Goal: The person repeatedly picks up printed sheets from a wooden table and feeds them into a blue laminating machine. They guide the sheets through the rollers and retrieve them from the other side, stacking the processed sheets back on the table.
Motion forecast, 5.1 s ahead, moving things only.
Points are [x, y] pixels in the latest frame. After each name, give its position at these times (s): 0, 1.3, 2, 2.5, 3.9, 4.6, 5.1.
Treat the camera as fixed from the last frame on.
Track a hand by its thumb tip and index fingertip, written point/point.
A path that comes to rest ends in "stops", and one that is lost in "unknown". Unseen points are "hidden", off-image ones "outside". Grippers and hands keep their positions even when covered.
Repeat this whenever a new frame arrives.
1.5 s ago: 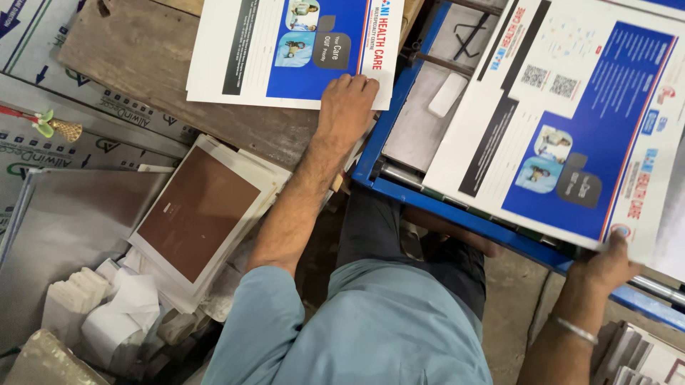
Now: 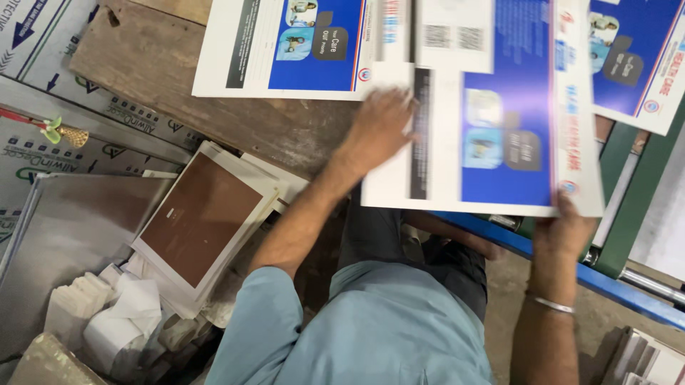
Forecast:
printed health care sheet: [482, 91] [565, 115] [591, 63] [591, 63] [591, 63] hidden hidden
printed health care sheet: [294, 27] [294, 27] [299, 40] [432, 84] [562, 121] [585, 61] [585, 61]
printed health care sheet: hidden hidden [284, 27] [284, 27] [284, 27] [300, 27] [399, 57]
left hand: [419, 140]/[413, 100] [373, 108]/[376, 89] [357, 73]/[359, 55] [446, 182]/[446, 144] [366, 98]/[371, 81] [361, 84]/[364, 66] [462, 187]/[472, 148]
right hand: [559, 190]/[577, 169] [613, 213]/[625, 206] [543, 197]/[533, 188] [518, 175]/[527, 161] [615, 225]/[629, 221] [537, 200]/[527, 192] [486, 159]/[483, 144]

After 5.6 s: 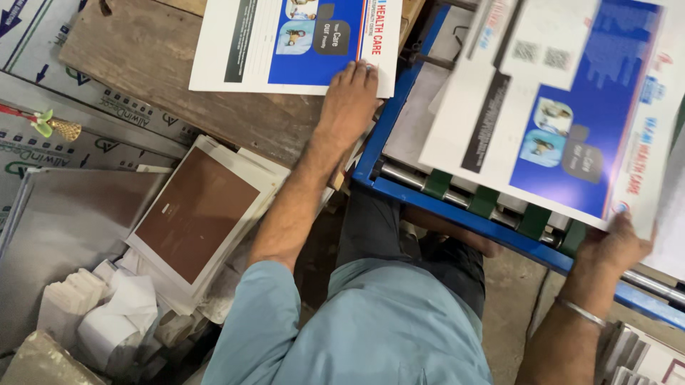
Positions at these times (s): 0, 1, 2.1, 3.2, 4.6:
printed health care sheet: [557, 102] [555, 127] [558, 50] hidden hidden
printed health care sheet: [298, 27] [298, 27] [303, 33] [571, 149] [614, 41]
left hand: [378, 101]/[372, 68] [376, 105]/[375, 81] [381, 98]/[375, 72] [365, 95]/[359, 76] [350, 109]/[350, 78]
right hand: [624, 211]/[642, 199] [621, 240]/[640, 227] [503, 183]/[492, 176] [595, 250]/[615, 239] [545, 216]/[537, 209]

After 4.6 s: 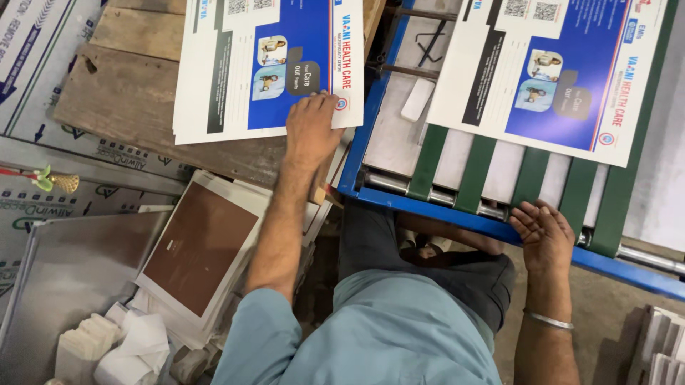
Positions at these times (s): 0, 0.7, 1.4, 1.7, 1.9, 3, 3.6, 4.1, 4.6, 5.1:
printed health care sheet: [273, 43] [432, 89] [537, 153] [538, 128] [543, 110] outside stops
printed health care sheet: hidden [264, 53] [264, 53] [287, 37] [298, 23] [320, 28] [320, 23] [317, 45] [500, 69] [504, 135]
left hand: [339, 126]/[334, 97] [427, 171]/[420, 127] [348, 118]/[347, 91] [351, 111]/[345, 96] [349, 111]/[347, 94] [326, 120]/[322, 115] [332, 131]/[322, 114] [353, 167]/[344, 143] [335, 190]/[313, 151] [318, 169]/[304, 139]
right hand: [546, 207]/[538, 201] [506, 187]/[514, 166] [579, 262]/[592, 248] [577, 231]/[592, 223] [581, 213]/[593, 203] outside outside [439, 165]/[426, 153] [541, 206]/[553, 207] [571, 221]/[585, 228]

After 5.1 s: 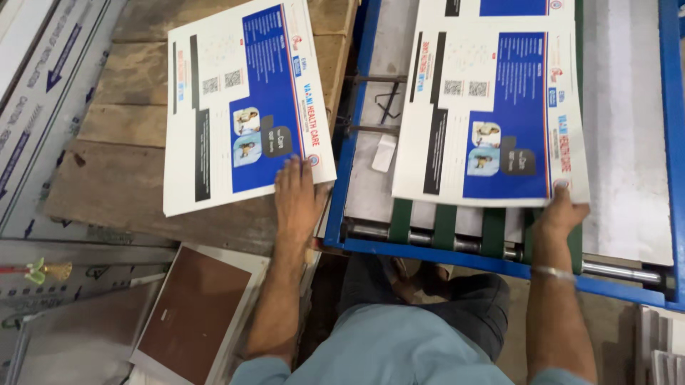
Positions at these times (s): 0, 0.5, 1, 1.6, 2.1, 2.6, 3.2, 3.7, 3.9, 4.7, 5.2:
printed health care sheet: [490, 112] [483, 64] [483, 64] [483, 64] hidden hidden hidden hidden hidden hidden hidden
printed health care sheet: [246, 107] [224, 111] [225, 105] [288, 146] [478, 137] [494, 124] [481, 85] [481, 85] [481, 85] [481, 85] hidden
printed health care sheet: hidden hidden hidden [238, 114] [238, 114] [238, 114] [238, 114] [230, 118] [315, 116] [498, 128] [488, 103]
printed health care sheet: hidden hidden hidden hidden hidden hidden hidden [151, 183] [151, 183] [151, 183] [236, 103]
left hand: [325, 185]/[306, 161] [303, 175]/[292, 161] [297, 170]/[290, 150] [372, 174]/[367, 158] [322, 159]/[311, 138] [321, 167]/[322, 159] [324, 184]/[319, 164] [294, 160]/[292, 140] [402, 201]/[405, 166] [313, 158]/[313, 144] [316, 165]/[316, 154]
right hand: [562, 177]/[575, 181] [547, 184]/[546, 181] outside [437, 211]/[422, 193] [564, 184]/[573, 176] [558, 162]/[565, 155] [541, 151]/[535, 150] [473, 165]/[465, 159] [417, 184]/[407, 170] [564, 201]/[581, 190] [549, 161]/[559, 151]

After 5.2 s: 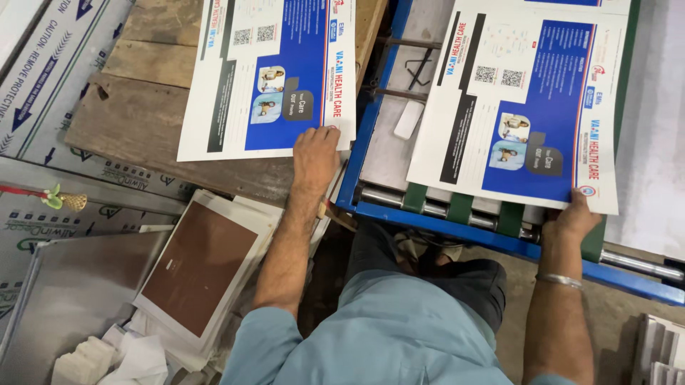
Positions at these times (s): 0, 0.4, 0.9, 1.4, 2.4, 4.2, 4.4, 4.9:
printed health care sheet: [522, 107] [548, 64] [548, 64] [548, 64] hidden hidden hidden hidden
printed health care sheet: [270, 64] [275, 64] [264, 64] [328, 91] [537, 113] [548, 20] stops
printed health care sheet: hidden hidden [336, 104] [336, 104] [301, 39] [284, 68] [288, 65] [374, 44]
left hand: [335, 143]/[337, 131] [335, 151]/[336, 132] [304, 127]/[302, 109] [398, 180]/[401, 154] [339, 143]/[335, 125] [313, 158]/[299, 135] [315, 161]/[303, 137] [410, 175]/[411, 154]
right hand: [575, 188]/[588, 181] [562, 192]/[556, 189] [531, 220]/[524, 213] [443, 203]/[432, 192] [580, 229]/[589, 223] [649, 100]/[644, 104] [639, 102]/[637, 104] [425, 180]/[416, 172]

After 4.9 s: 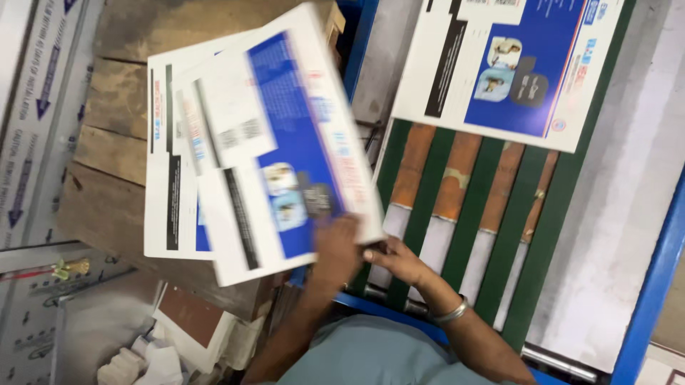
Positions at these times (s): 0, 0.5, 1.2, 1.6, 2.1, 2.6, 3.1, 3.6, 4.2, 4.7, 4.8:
printed health care sheet: [276, 144] [427, 245] [289, 347] outside outside outside outside outside hidden hidden hidden
printed health care sheet: [173, 171] [173, 171] [173, 171] [158, 169] [138, 188] [296, 212] [465, 210] [448, 237] [455, 180] [428, 245] [428, 245]
left hand: [357, 244]/[355, 223] [260, 275]/[234, 246] [236, 261]/[224, 252] [243, 246]/[236, 247] [164, 229]/[164, 219] [346, 347]/[343, 327] [288, 346]/[290, 337] [254, 242]/[246, 224] [249, 249]/[242, 241] [331, 273]/[333, 270] [376, 315]/[378, 308]
right hand: [375, 246]/[370, 228] [550, 261]/[574, 256] [540, 221]/[544, 210] [515, 289]/[519, 278] [502, 300]/[503, 286] [431, 263]/[437, 243] [549, 311]/[563, 298] [530, 331]/[542, 317] [543, 284]/[539, 271] [431, 309]/[423, 284] [409, 301]/[398, 279]

